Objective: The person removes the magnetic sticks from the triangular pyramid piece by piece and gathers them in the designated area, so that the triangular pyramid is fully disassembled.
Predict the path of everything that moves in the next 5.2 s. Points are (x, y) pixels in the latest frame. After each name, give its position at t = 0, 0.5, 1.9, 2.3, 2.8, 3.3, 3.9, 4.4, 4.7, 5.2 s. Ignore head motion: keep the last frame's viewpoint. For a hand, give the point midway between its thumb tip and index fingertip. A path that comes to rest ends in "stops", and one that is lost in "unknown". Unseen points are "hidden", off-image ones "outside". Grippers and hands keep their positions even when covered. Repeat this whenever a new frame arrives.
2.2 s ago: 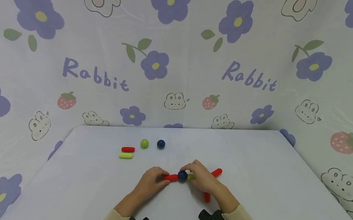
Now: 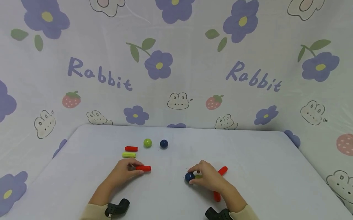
red magnetic stick: (143, 168) (127, 163) stops
dark blue magnetic ball: (190, 177) (190, 177) (187, 177) (187, 176) (187, 175) (183, 177) (175, 183) (173, 184) (165, 174) (165, 169)
red magnetic stick: (217, 196) (217, 196) (214, 196) (213, 193) (213, 191) (211, 192) (204, 197) (201, 200) (203, 200) (202, 197)
yellow-green magnetic stick: (199, 177) (199, 176) (197, 176) (198, 176) (198, 175) (195, 177) (188, 182) (186, 184) stops
red magnetic stick: (222, 171) (222, 172) (219, 171) (221, 169) (222, 167) (217, 167) (209, 171) (209, 173) stops
left hand: (150, 162) (135, 158) (132, 156) (132, 156) (140, 151) (164, 161) (177, 174) (179, 177) (172, 169) (171, 163)
right hand: (191, 171) (191, 171) (188, 170) (193, 170) (197, 171) (194, 172) (187, 177) (186, 178) (186, 179) (191, 174)

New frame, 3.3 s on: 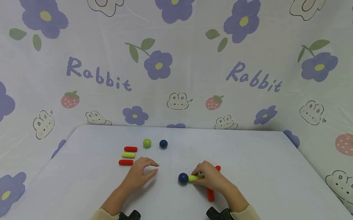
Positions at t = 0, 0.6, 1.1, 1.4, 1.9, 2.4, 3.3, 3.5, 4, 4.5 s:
dark blue magnetic ball: (183, 178) (175, 184) (173, 185) (165, 176) (165, 171) (175, 155) (179, 145) stops
red magnetic stick: (211, 194) (204, 199) (201, 202) (203, 201) (202, 199) (202, 198) (201, 196) (201, 196) (200, 195) (192, 194)
yellow-green magnetic stick: (195, 178) (188, 183) (186, 185) (186, 187) (186, 186) (187, 185) (187, 183) (187, 183) (186, 181) (185, 177)
red magnetic stick: (217, 169) (209, 172) (209, 174) (207, 172) (206, 174) (205, 176) (206, 175) (206, 175) (206, 175) hidden
left hand: (163, 162) (177, 175) (179, 178) (172, 170) (171, 164) (180, 150) (182, 141) (182, 141) (176, 150) (184, 176)
right hand: (194, 173) (187, 178) (185, 180) (185, 181) (191, 175) (197, 174) (199, 174) (199, 174) stops

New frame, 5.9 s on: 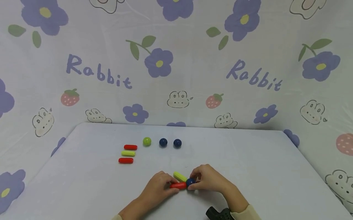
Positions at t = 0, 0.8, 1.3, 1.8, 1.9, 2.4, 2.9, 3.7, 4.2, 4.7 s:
red magnetic stick: (178, 186) (158, 178) (132, 174) (124, 169) stops
yellow-green magnetic stick: (180, 177) (185, 174) (185, 174) (185, 174) (185, 174) (185, 174) (184, 174) (175, 182) (169, 189) (170, 189)
dark blue magnetic ball: (191, 183) (195, 180) (195, 181) (195, 180) (195, 180) (194, 180) (195, 180) (186, 187) (181, 191) (183, 188)
left hand: (182, 179) (162, 172) (140, 169) (132, 163) (132, 163) (132, 162) (136, 158) (168, 173) (172, 181) (173, 181)
right hand: (190, 177) (195, 173) (195, 174) (194, 174) (194, 173) (194, 174) (194, 174) (187, 179) (181, 183) (183, 180)

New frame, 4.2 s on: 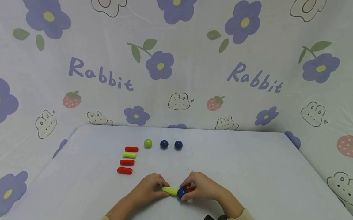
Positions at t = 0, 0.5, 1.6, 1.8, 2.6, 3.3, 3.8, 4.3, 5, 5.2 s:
yellow-green magnetic stick: (170, 191) (171, 191) (163, 187) (163, 187) (133, 184) (121, 180) stops
dark blue magnetic ball: (183, 193) (184, 190) (190, 186) (189, 186) (190, 185) (189, 185) (189, 185) (190, 186) (181, 191) (176, 192)
red magnetic stick: (191, 190) (193, 187) (198, 183) (198, 183) (198, 183) (198, 183) (198, 183) (201, 185) (193, 191) (188, 193)
left hand: (173, 183) (174, 183) (166, 180) (166, 180) (139, 177) (129, 173) (129, 172) (137, 169) (169, 183) (172, 187)
right hand: (183, 185) (184, 182) (189, 178) (189, 178) (189, 178) (189, 178) (190, 178) (195, 179) (190, 184) (186, 186)

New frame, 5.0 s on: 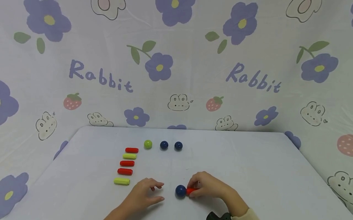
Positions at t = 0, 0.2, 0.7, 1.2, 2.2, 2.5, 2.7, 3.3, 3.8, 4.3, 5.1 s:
dark blue magnetic ball: (181, 191) (176, 193) (168, 197) (166, 195) (157, 185) (167, 181) (173, 176) (188, 162) (193, 153) (195, 150) (195, 150)
red magnetic stick: (192, 191) (188, 193) (180, 197) (179, 196) (184, 193) (185, 188) (185, 185) (187, 183) stops
left hand: (169, 184) (172, 187) (173, 189) (173, 188) (165, 178) (173, 174) (178, 170) (191, 156) (196, 149) (197, 146) (197, 145)
right hand: (190, 185) (186, 187) (179, 191) (181, 189) (185, 187) (187, 182) (187, 180) (189, 178) stops

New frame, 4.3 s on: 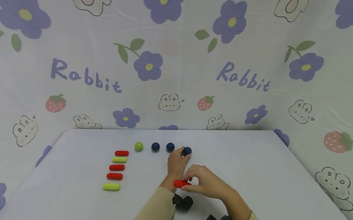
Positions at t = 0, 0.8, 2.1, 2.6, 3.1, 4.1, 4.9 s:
red magnetic stick: (181, 185) (181, 187) (180, 187) (178, 189) (174, 190) (125, 202) (113, 201)
left hand: (190, 147) (189, 146) (180, 159) (176, 177) (176, 182) (130, 191) (120, 190)
right hand: (183, 179) (182, 181) (182, 182) (179, 183) (177, 185) (179, 182) (179, 182)

